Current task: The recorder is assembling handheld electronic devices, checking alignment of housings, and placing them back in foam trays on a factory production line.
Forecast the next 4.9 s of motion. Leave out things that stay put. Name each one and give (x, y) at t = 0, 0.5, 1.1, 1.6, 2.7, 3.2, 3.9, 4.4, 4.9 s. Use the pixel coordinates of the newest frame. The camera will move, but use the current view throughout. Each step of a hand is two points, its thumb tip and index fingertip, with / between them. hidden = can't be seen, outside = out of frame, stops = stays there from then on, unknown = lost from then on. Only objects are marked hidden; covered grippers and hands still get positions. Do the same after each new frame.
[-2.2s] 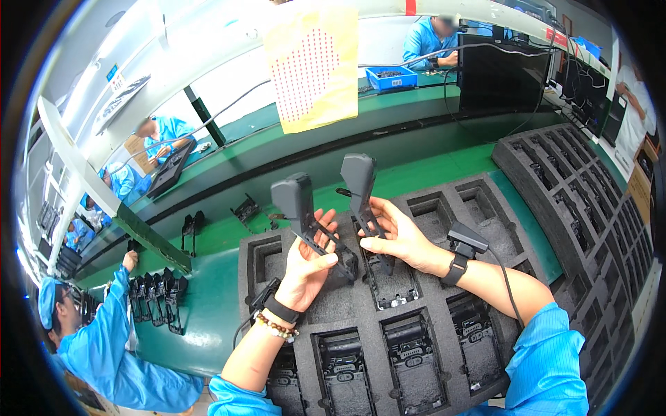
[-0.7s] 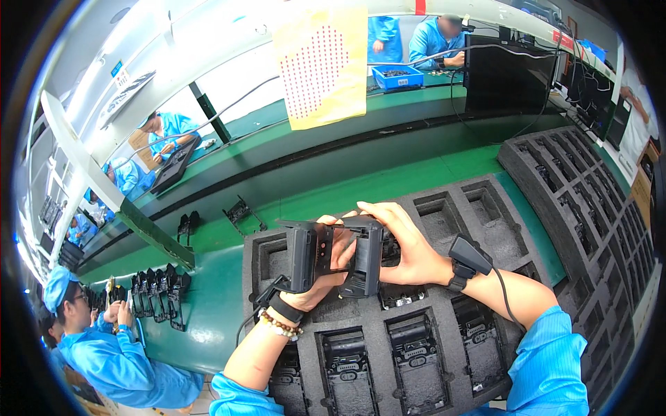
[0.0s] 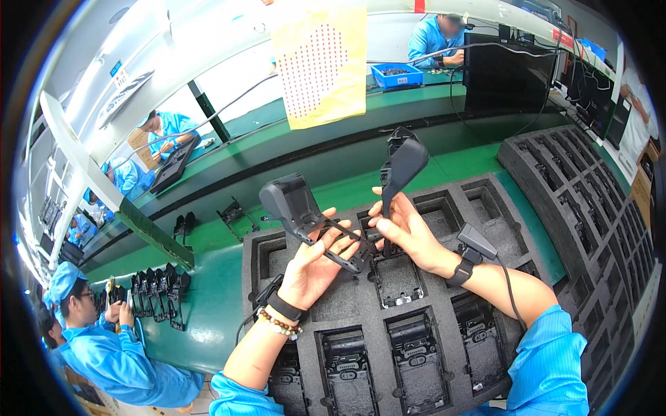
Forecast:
black plastic device housing: (307, 220) (316, 220) (325, 221) stops
black plastic device housing: (396, 182) (389, 207) (394, 201) (384, 210) (377, 213) (376, 214) (374, 215) stops
left hand: (320, 241)/(336, 210) (295, 221)/(341, 220) (312, 222)/(349, 230) stops
right hand: (377, 225)/(375, 194) (402, 184)/(367, 212) (393, 196)/(380, 222) (391, 195)/(367, 224) (385, 202)/(363, 229) unknown

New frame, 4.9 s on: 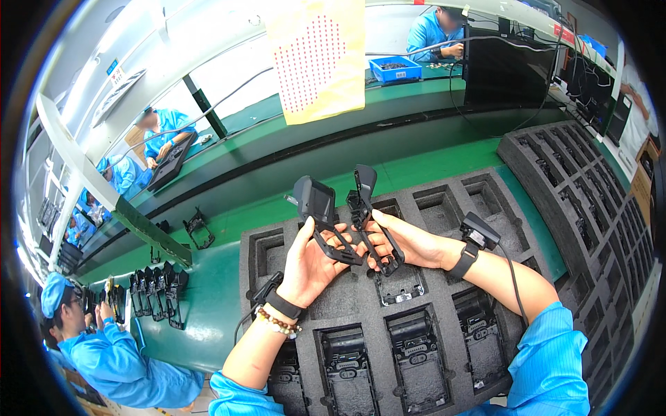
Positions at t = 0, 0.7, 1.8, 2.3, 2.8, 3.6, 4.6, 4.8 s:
right hand: (377, 208)/(350, 237) (376, 210)/(352, 238) (375, 212)/(349, 237) (374, 213)/(350, 240) (374, 212)/(348, 238) (374, 213)/(352, 245) (373, 214)/(355, 251) (373, 212)/(355, 250)

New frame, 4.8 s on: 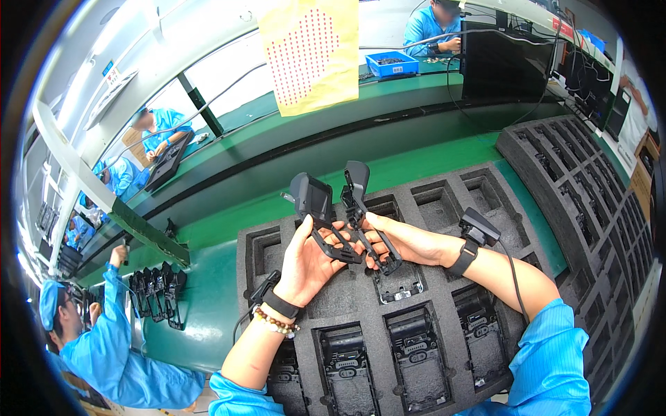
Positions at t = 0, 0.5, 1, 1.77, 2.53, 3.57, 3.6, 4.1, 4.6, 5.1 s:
black plastic device housing: (321, 214) (320, 215) (304, 203) (303, 211) (300, 210) (310, 144) (313, 143) (306, 182) (295, 187) (295, 187)
black plastic device housing: (362, 210) (362, 211) (364, 200) (371, 182) (367, 152) (382, 161) (383, 160) (377, 163) (361, 163) (361, 163)
left hand: (305, 215)/(345, 225) (304, 214)/(345, 225) (311, 225)/(314, 206) (277, 217)/(333, 201) (274, 212)/(319, 207) (315, 136)/(312, 158) (321, 135)/(314, 156) (306, 171)/(280, 168) (307, 373)/(295, 331) (277, 376)/(274, 342)
right hand: (371, 209)/(353, 247) (370, 211)/(351, 243) (380, 200)/(350, 211) (363, 230)/(388, 175) (371, 142)/(364, 145) (392, 145)/(397, 139) (392, 144)/(396, 139) (388, 144)/(395, 136) (380, 114)/(378, 107) (404, 243)/(402, 212)

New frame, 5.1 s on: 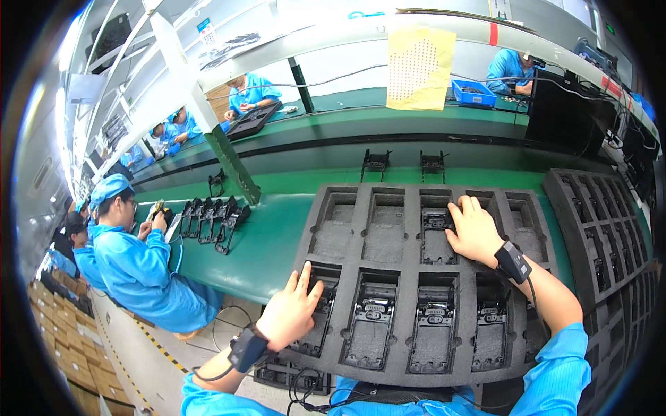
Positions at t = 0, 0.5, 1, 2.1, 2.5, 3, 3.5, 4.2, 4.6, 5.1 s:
black plastic device housing: (437, 234) (436, 237) (423, 232) (478, 192) (480, 194) (481, 194) (472, 196) (433, 195) (439, 192) (439, 193)
black plastic device housing: (315, 317) (310, 319) hidden (415, 142) (418, 150) (417, 152) (392, 203) (387, 203) (391, 198) (387, 196)
left hand: (306, 313)/(318, 281) (300, 301)/(326, 280) (306, 280)/(322, 269) (415, 147)/(403, 156) (422, 150)/(417, 166) (405, 163)/(411, 153) (402, 207)/(409, 186) (379, 181)/(407, 185) (372, 175)/(404, 181) (363, 178)/(393, 179)
right hand: (449, 233)/(454, 207) (444, 229)/(445, 223) (425, 210)/(436, 203) (468, 191)/(463, 194) (469, 192)/(463, 196) (466, 199)/(468, 192) (477, 204)/(485, 169) (442, 198)/(436, 182) (442, 201)/(440, 182) (452, 181)/(432, 185)

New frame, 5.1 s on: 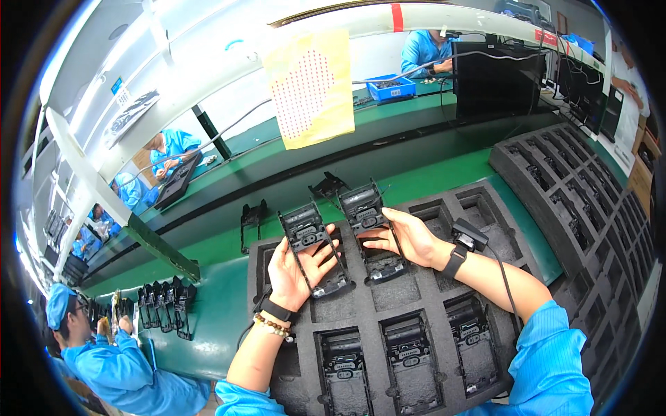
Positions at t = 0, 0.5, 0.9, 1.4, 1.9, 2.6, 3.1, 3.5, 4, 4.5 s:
black plastic device housing: (371, 229) (358, 220) (362, 214) (359, 221) (360, 220) (355, 223) (355, 222) (352, 225) (352, 226) (375, 213)
black plastic device housing: (314, 248) (321, 245) (319, 245) (312, 246) (302, 233) (314, 236) (315, 236) (312, 237) stops
left hand: (284, 232)/(318, 221) (315, 232)/(336, 234) (318, 238)/(330, 240) (309, 235)/(327, 239) (298, 235)/(310, 235) (300, 238)/(304, 234) (299, 239)/(303, 235) (297, 236)/(309, 235) (294, 237)/(310, 234) (284, 234)/(316, 227)
right hand: (385, 205)/(364, 215) (371, 204)/(368, 221) (365, 217)/(370, 228) (366, 219)/(351, 232) (378, 205)/(357, 216) (376, 208)/(357, 221) (375, 209)/(359, 221) (373, 212)/(355, 222) (370, 212)/(354, 225) (379, 210)/(363, 227)

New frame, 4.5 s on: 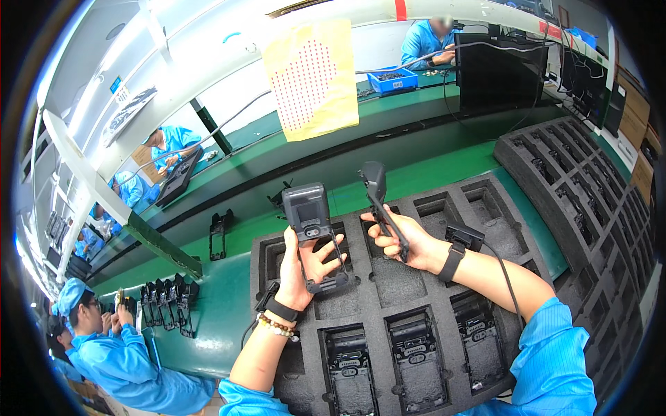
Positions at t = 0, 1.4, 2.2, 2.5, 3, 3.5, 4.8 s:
black plastic device housing: (381, 206) (372, 208) (366, 220) (366, 222) (370, 238) (369, 255) (358, 247)
black plastic device housing: (314, 235) (319, 228) (333, 230) (335, 234) (334, 254) (335, 264) (323, 256)
left hand: (288, 228)/(321, 221) (334, 263)/(328, 223) (350, 281)/(341, 226) (353, 293)/(340, 226) (349, 309)/(342, 236) (348, 315)/(344, 238) (339, 309)/(349, 245)
right hand: (385, 203)/(369, 221) (365, 232)/(367, 191) (361, 259)/(357, 206) (360, 274)/(355, 212) (362, 297)/(355, 227) (363, 302)/(357, 232) (357, 297)/(354, 220)

